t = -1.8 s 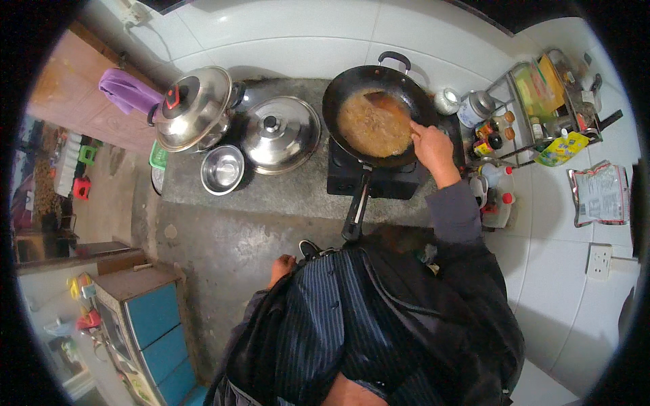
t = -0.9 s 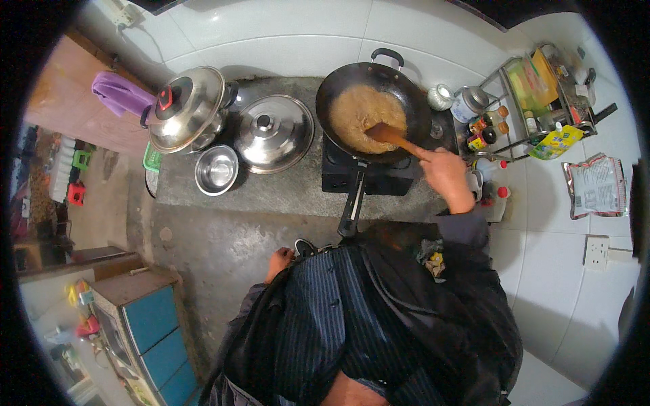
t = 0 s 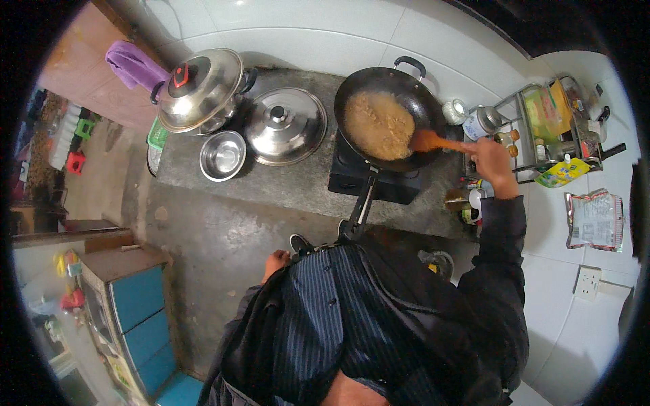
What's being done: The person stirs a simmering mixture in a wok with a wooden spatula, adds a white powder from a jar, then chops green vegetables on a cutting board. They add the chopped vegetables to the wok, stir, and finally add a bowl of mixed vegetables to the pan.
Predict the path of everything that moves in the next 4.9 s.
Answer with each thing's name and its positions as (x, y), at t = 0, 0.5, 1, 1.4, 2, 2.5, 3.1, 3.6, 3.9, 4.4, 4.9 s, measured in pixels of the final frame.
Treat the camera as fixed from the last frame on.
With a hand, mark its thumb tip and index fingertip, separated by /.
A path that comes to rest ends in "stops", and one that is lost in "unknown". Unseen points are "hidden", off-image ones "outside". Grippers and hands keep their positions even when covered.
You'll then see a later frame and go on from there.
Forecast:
wooden spatula: (443, 143) (423, 135) (427, 155) (401, 120) (400, 151) (401, 103) (403, 121) (409, 135) (411, 124) (413, 146) (420, 151)
right hand: (474, 152)/(463, 143) (458, 154)/(453, 147) (458, 168)/(455, 158) (421, 133)/(419, 126) (426, 158)/(421, 150) (411, 118)/(408, 112) (423, 140)/(417, 129) (422, 164)/(420, 150) (423, 154)/(420, 140) (423, 173)/(422, 157) (430, 181)/(430, 165)

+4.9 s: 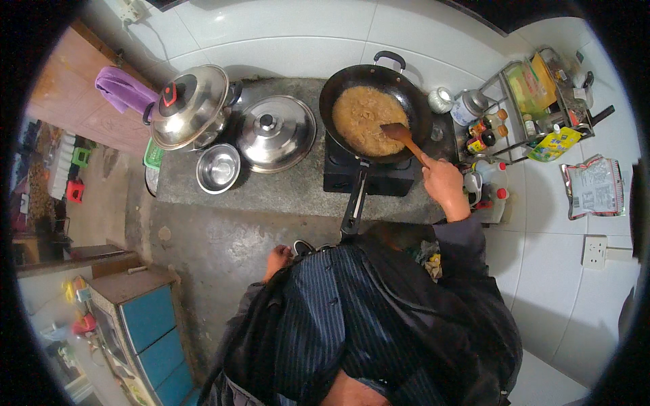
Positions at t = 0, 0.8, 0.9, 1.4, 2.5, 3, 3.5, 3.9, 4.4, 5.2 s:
wooden spatula: (408, 142) (393, 118) (398, 123) (411, 144) (383, 127) (400, 127) (396, 147) (386, 147) hidden hidden
left hand: (290, 247)/(288, 249) (357, 209)/(344, 197) (341, 205)/(331, 194) (318, 190)/(310, 181) (324, 192)/(314, 182) (327, 190)/(317, 182) (330, 189)/(319, 180) (304, 205)/(293, 192) (233, 292)/(234, 293) (204, 381)/(206, 380)
right hand: (422, 169)/(420, 155) (409, 140)/(405, 129) (418, 145)/(413, 132) (431, 164)/(426, 153) (405, 147)/(396, 135) (414, 150)/(411, 136) (414, 176)/(410, 156) (407, 169)/(412, 145) (244, 281)/(235, 277) (174, 360)/(173, 356)

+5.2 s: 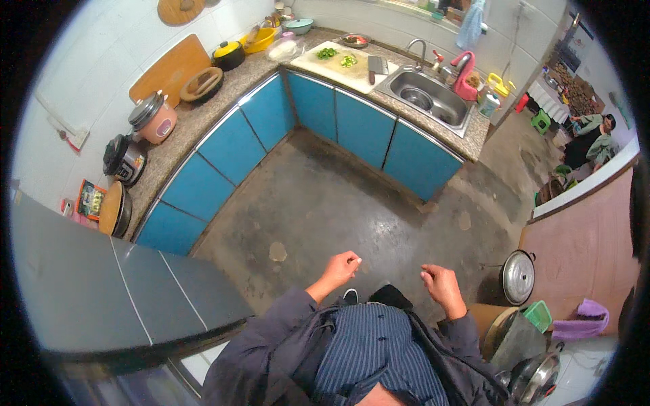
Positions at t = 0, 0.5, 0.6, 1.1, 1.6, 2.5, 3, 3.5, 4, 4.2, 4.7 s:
cleaver with wooden handle: (375, 67) (375, 67) (375, 67) (375, 67) (377, 67) (371, 69) (367, 62) (354, 58) (369, 68) (369, 74) (360, 71)
straw whisk brush: (254, 42) (254, 42) (254, 42) (254, 42) (254, 42) (261, 37) (260, 42) (293, 31) (327, 47) (332, 56) (338, 66)
left hand: (359, 261)/(358, 263) (317, 165)/(318, 169) (313, 152)/(314, 156) (279, 105)/(279, 109) (258, 68)/(257, 69) (253, 46)/(246, 45) (250, 47)/(246, 51) (270, 42)/(271, 47) (305, 59)/(306, 64) (313, 67)/(313, 71) (319, 78)/(319, 84)
right hand: (424, 275)/(425, 268) (395, 136)/(394, 133) (387, 119)/(388, 116) (377, 92)/(382, 89) (375, 86)/(381, 83) (368, 88)/(378, 86) (366, 79)/(373, 78) (360, 71)/(364, 70) (369, 82)/(368, 85) (367, 89)/(365, 91) (356, 84)/(354, 88)

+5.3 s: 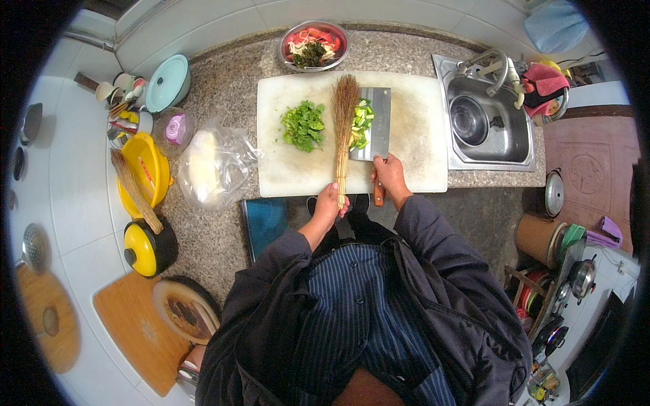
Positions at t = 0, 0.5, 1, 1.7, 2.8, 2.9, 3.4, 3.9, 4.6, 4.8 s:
cleaver with wooden handle: (374, 132) (379, 133) (395, 130) (401, 139) (394, 124) stops
straw whisk brush: (343, 135) (353, 136) (346, 130) (351, 134) (353, 129) (353, 126) (355, 115) (354, 120) (364, 134) (364, 134)
pile of chopped green-and-white scallions: (361, 124) (375, 126) (395, 122) (399, 131) (393, 119) stops
left hand: (335, 183)/(343, 192) (335, 183)/(343, 191) (328, 177)/(340, 184) (339, 180)/(348, 187) (337, 173)/(344, 181) (338, 171)/(344, 178) (352, 167)/(343, 166) (347, 163)/(342, 161) (412, 225)/(403, 224) (441, 243)/(433, 237)
right hand: (374, 156)/(375, 164) (380, 157)/(379, 164) (398, 157)/(397, 162) (403, 163)/(401, 168) (396, 154)/(412, 143) (395, 154)/(411, 142) (431, 211)/(439, 203) (412, 267)/(417, 260) (445, 314)/(447, 318) (451, 322)/(451, 326)

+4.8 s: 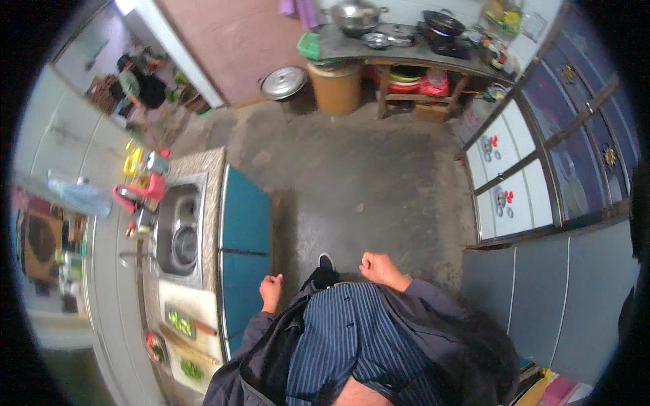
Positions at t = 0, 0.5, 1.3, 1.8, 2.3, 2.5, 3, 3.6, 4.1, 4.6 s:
left hand: (281, 276)/(277, 283) (315, 213)/(312, 219) (371, 144)/(362, 151) (378, 119)/(373, 122) (374, 106)/(370, 107) (371, 114)/(365, 118) (396, 94)/(392, 102) (397, 118)/(393, 127) stops
right hand: (361, 267)/(369, 266) (416, 204)/(424, 207) (462, 118)/(466, 118) (455, 88)/(458, 88) (466, 51)/(467, 49) (471, 36)/(474, 33) (464, 37)/(466, 32) (460, 35)/(459, 34) (464, 33)/(462, 32) (467, 36)/(465, 36)

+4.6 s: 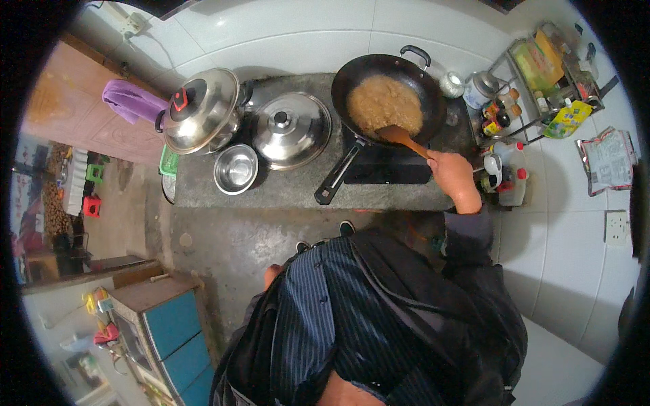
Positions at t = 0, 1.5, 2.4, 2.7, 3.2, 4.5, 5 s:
wooden spatula: (408, 142) (407, 141) (407, 141) (407, 141) (407, 140) (410, 134) (411, 122)

